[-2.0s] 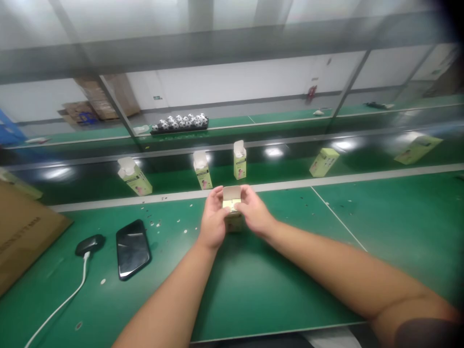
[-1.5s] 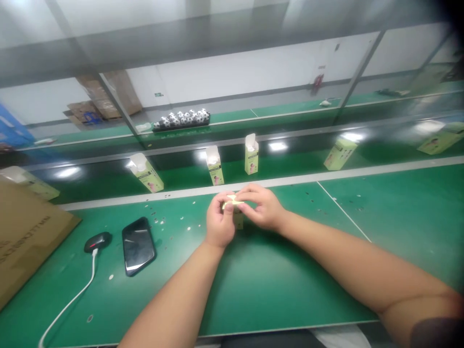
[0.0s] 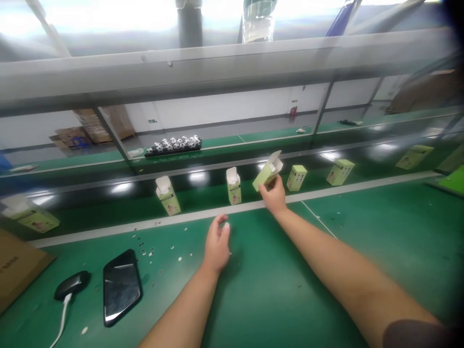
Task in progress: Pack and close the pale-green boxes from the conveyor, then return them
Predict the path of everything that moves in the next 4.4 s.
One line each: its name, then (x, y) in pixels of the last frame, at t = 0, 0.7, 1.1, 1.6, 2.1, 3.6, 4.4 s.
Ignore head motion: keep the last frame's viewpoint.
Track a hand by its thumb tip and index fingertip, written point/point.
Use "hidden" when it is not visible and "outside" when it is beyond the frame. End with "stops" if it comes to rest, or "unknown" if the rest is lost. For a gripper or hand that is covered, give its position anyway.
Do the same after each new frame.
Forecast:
pale-green box: (268, 172) (231, 236) (228, 240) (231, 240) (227, 237) (306, 184) (306, 184)
pale-green box: (233, 186) (233, 186) (233, 186) (233, 186) (233, 186) (222, 227) (224, 237)
left hand: (226, 224)/(225, 215) (218, 227)/(223, 214) (217, 225)/(220, 227) (222, 226)/(225, 223) (218, 227)/(218, 218) (211, 221)/(218, 215) (222, 225)/(219, 220)
right hand: (260, 185)/(268, 175) (239, 227)/(222, 227) (234, 223)/(230, 225) (230, 227)/(226, 227) (230, 241)/(219, 226) (228, 219)/(221, 218) (227, 226)/(221, 221)

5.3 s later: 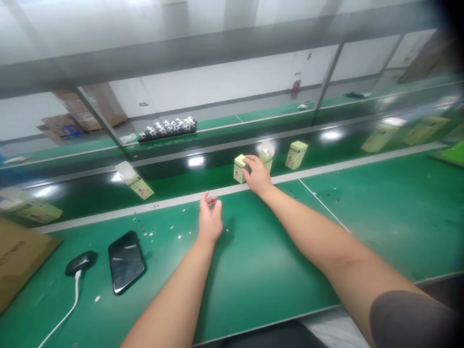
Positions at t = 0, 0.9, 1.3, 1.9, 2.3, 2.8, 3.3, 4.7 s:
pale-green box: (241, 168) (259, 166) stops
pale-green box: (266, 155) (216, 191) (218, 207) (217, 212) (215, 214) (257, 162) (264, 160) (264, 160)
pale-green box: (135, 181) (135, 181) (135, 181) (135, 181) (135, 181) (135, 181) (135, 181) (213, 216)
left hand: (217, 201)/(209, 193) (201, 206)/(208, 191) (214, 202)/(215, 193) (216, 204)/(215, 203) (211, 206)/(213, 202) (218, 201)/(218, 199) (213, 201)/(213, 199) (205, 207)/(210, 205)
right hand: (242, 173)/(240, 161) (221, 203)/(224, 181) (219, 201)/(219, 195) (222, 207)/(214, 205) (224, 217)/(210, 212) (254, 167)/(256, 153) (205, 179)/(219, 159) (219, 210)/(211, 207)

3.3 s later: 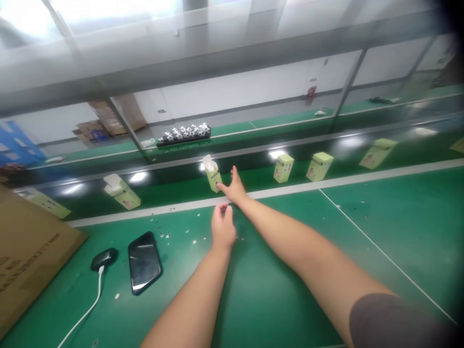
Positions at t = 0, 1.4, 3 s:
pale-green box: (212, 174) (232, 223) (349, 152)
right hand: (220, 184)/(235, 165) (238, 217)/(230, 214) (271, 245)/(244, 209)

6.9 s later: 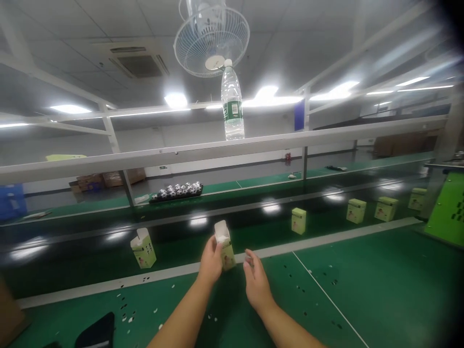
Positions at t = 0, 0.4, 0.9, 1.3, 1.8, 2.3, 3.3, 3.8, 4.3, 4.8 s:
pale-green box: (224, 242) (213, 293) (200, 297) (193, 291) (189, 297) (197, 301) (212, 238) stops
pale-green box: (143, 249) (143, 249) (143, 249) (143, 249) (143, 249) (143, 249) (182, 246) (176, 279) (170, 291) (170, 289)
right hand: (245, 261)/(244, 251) (224, 273)/(216, 272) (228, 283)/(220, 284) (224, 284)/(218, 280) (221, 290)/(219, 286) (226, 288)/(222, 269) (195, 254)/(198, 239) (196, 273)/(192, 271) (197, 282)/(190, 279) (192, 283)/(185, 279)

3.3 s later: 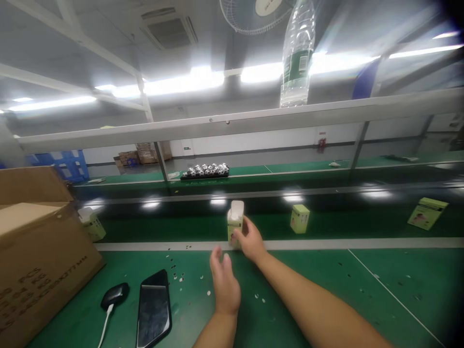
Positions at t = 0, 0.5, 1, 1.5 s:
pale-green box: (236, 224) (241, 259) (244, 273) (241, 270)
left hand: (224, 255)/(221, 247) (229, 253)/(234, 245) (235, 257)/(238, 256) (233, 253)/(237, 253)
right hand: (236, 232)/(238, 218) (242, 252)/(237, 248) (248, 262)/(240, 258) (243, 262)/(235, 256)

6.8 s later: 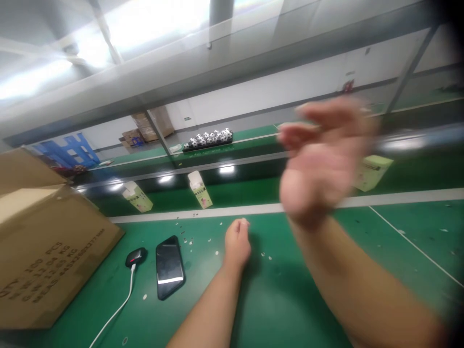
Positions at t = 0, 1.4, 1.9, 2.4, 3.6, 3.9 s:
pale-green box: (199, 189) (241, 226) (240, 236) (239, 233) (317, 176) (327, 175)
left hand: (244, 221)/(249, 227) (231, 220)/(239, 213) (230, 224)/(238, 225) (234, 223)/(239, 223) (250, 224)/(251, 226) (251, 224)/(252, 227)

